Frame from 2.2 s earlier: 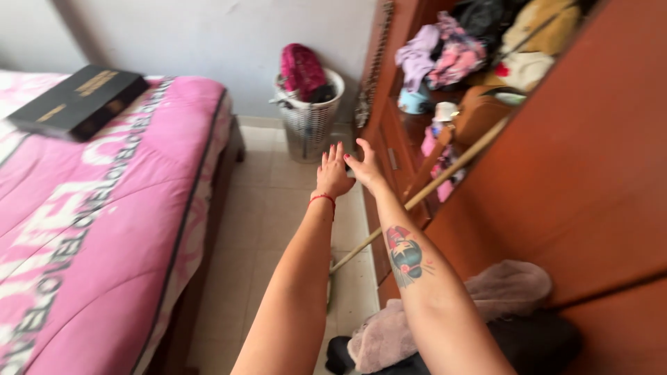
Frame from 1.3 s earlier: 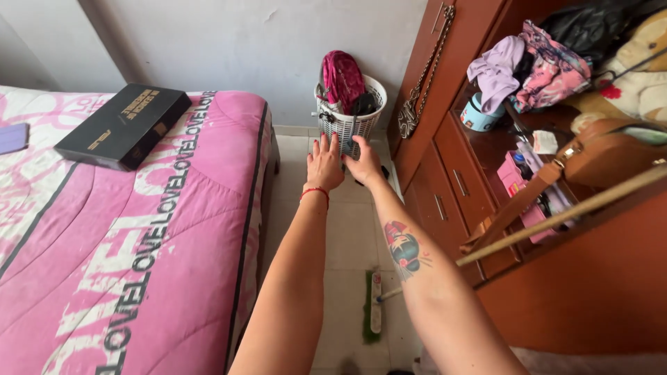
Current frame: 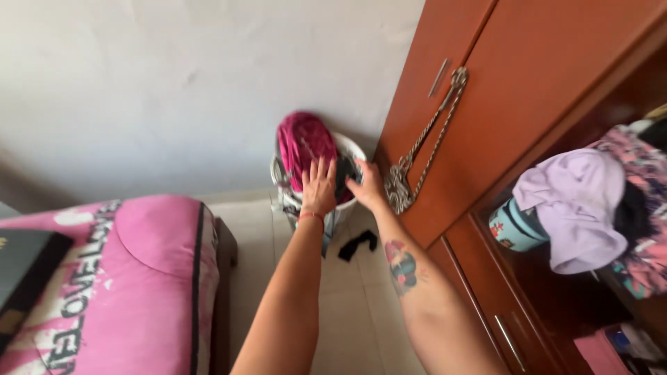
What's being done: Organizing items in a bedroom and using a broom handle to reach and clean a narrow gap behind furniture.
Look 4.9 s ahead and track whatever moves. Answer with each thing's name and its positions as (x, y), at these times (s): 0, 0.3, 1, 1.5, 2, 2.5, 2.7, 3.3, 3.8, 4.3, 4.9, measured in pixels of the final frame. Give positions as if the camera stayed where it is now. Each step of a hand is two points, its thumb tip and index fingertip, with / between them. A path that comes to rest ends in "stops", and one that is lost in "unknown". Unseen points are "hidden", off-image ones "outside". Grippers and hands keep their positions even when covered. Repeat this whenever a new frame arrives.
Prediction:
white laundry basket with pink backpack: (321, 185) (321, 185) (337, 182) (337, 196) (327, 227) (312, 220) (302, 202) (138, 173) (56, 246) (30, 244) (8, 242)
left hand: (331, 189)/(332, 158) (333, 182)/(337, 157) (357, 209)/(342, 201) (340, 205)/(330, 201) (329, 200)/(318, 195) (312, 195)/(297, 189) (295, 176)/(277, 168) (53, 99)/outside outside outside outside
right hand: (347, 179)/(356, 159) (346, 174)/(353, 153) (353, 192)/(358, 194) (351, 204)/(354, 198) (337, 203)/(341, 192) (323, 198)/(328, 185) (309, 178)/(316, 164) (94, 102)/(85, 61) outside outside outside

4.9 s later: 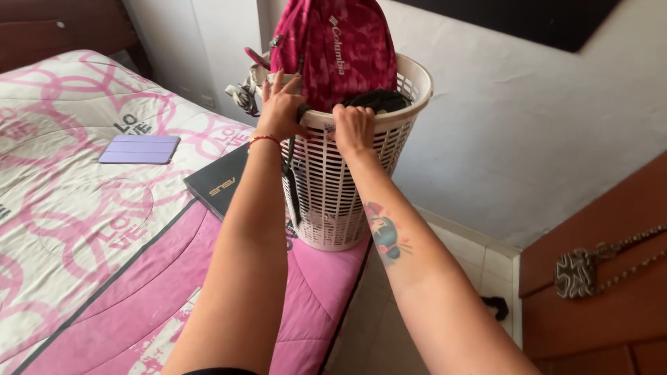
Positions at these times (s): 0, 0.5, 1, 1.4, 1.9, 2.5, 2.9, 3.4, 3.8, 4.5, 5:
white laundry basket with pink backpack: (333, 151) (334, 157) (335, 172) (324, 181) (283, 158) (303, 156) (284, 159) (294, 136) stops
left hand: (306, 140)/(308, 109) (312, 165)/(299, 139) (337, 179)/(340, 179) (331, 177)/(326, 160) (250, 136)/(248, 103) (294, 132)/(289, 89) (333, 155)/(334, 112) (386, 172)/(397, 138) (503, 244)/(545, 207) outside outside
right hand: (338, 118)/(340, 118) (340, 159)/(344, 147) (380, 190)/(395, 167) (358, 173)/(379, 151) (277, 134)/(298, 119) (300, 142)/(308, 104) (336, 156)/(345, 112) (393, 177)/(410, 140) (511, 251)/(550, 223) outside outside

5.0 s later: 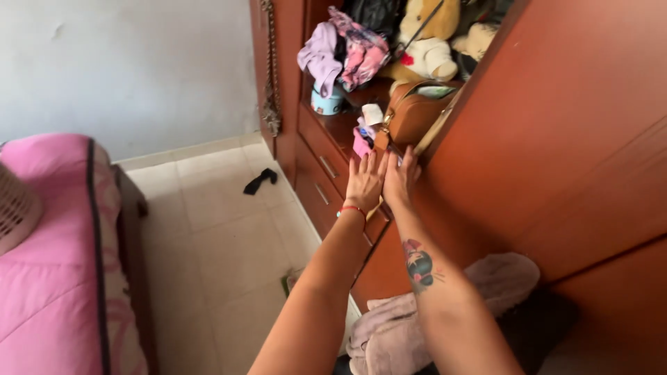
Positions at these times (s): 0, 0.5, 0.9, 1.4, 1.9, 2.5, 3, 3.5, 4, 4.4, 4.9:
green broom with wooden handle: (417, 151) (413, 161) (389, 152) (303, 145) (248, 149) (221, 140) (208, 105) (185, 53) (174, 49) (140, 30) (131, 39)
left hand: (380, 180)/(385, 149) (384, 190)/(394, 159) (384, 182)/(371, 150) (311, 172)/(298, 155) (265, 153)/(259, 139) (238, 144)/(231, 137) (225, 109)/(218, 103) (203, 68)/(204, 59) (190, 62)/(190, 58) (156, 43)/(156, 35) (148, 51)/(148, 46)
right hand: (387, 160)/(392, 148) (394, 175)/(414, 145) (380, 161)/(386, 141) (294, 135)/(298, 122) (244, 74)/(256, 88) (207, 78)/(219, 97) (196, 36)/(205, 51) outside outside/(164, 8) outside (135, 8)/(138, 12)

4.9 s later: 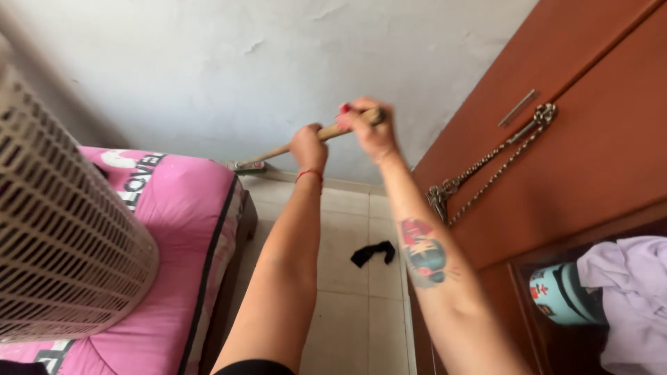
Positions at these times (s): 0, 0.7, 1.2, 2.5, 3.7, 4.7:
green broom with wooden handle: (307, 141) (359, 140) (342, 151) (477, 203) (450, 180) (335, 165)
left hand: (319, 137)/(323, 131) (371, 136)/(375, 128) (354, 145)/(356, 141) (484, 204)/(489, 194) (452, 181)/(454, 178) (345, 167)/(343, 162)
right hand: (344, 108)/(347, 117) (384, 87)/(393, 105) (350, 97)/(364, 117) (531, 187)/(537, 206) (495, 127)/(504, 148) (385, 151)/(386, 155)

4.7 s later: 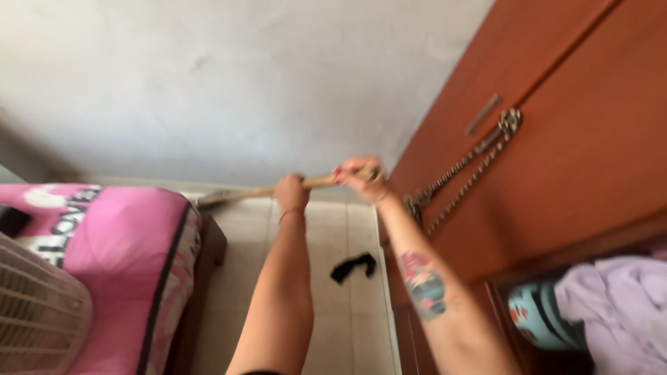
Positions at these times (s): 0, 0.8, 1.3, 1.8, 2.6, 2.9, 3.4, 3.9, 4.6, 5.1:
green broom with wooden handle: (290, 187) (478, 183) (492, 195) (480, 208) (452, 238) (458, 233) (352, 233) (398, 227) (426, 240) (502, 261)
left hand: (308, 185)/(305, 180) (493, 177)/(487, 174) (501, 188)/(495, 182) (483, 201)/(479, 195) (463, 231)/(457, 217) (492, 222)/(459, 211) (383, 231)/(369, 217) (439, 221)/(410, 215) (452, 234)/(440, 220) (542, 251)/(497, 239)
right hand: (337, 174)/(338, 178) (579, 140)/(591, 160) (586, 149)/(597, 173) (559, 168)/(567, 190) (494, 226)/(495, 244) (510, 172)/(522, 199) (376, 206)/(380, 222) (431, 176)/(445, 200) (471, 228)/(471, 247) (615, 187)/(618, 229)

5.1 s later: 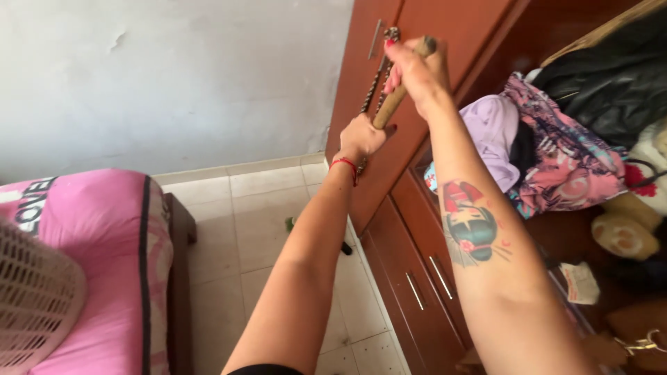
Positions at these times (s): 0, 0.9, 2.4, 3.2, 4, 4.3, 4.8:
green broom with wooden handle: (365, 135) (316, 182) (397, 167) (294, 213) (263, 233) (329, 233) (427, 263)
left hand: (398, 129)/(374, 135) (348, 163)/(331, 167) (411, 150)/(386, 153) (338, 190)/(317, 191) (307, 223)/(299, 219) (368, 212)/(344, 207) (460, 242)/(436, 228)
right hand: (389, 44)/(399, 72) (337, 140)/(345, 151) (414, 94)/(428, 121) (311, 162)/(321, 176) (293, 236)/(302, 241) (377, 189)/(382, 202) (519, 229)/(510, 245)

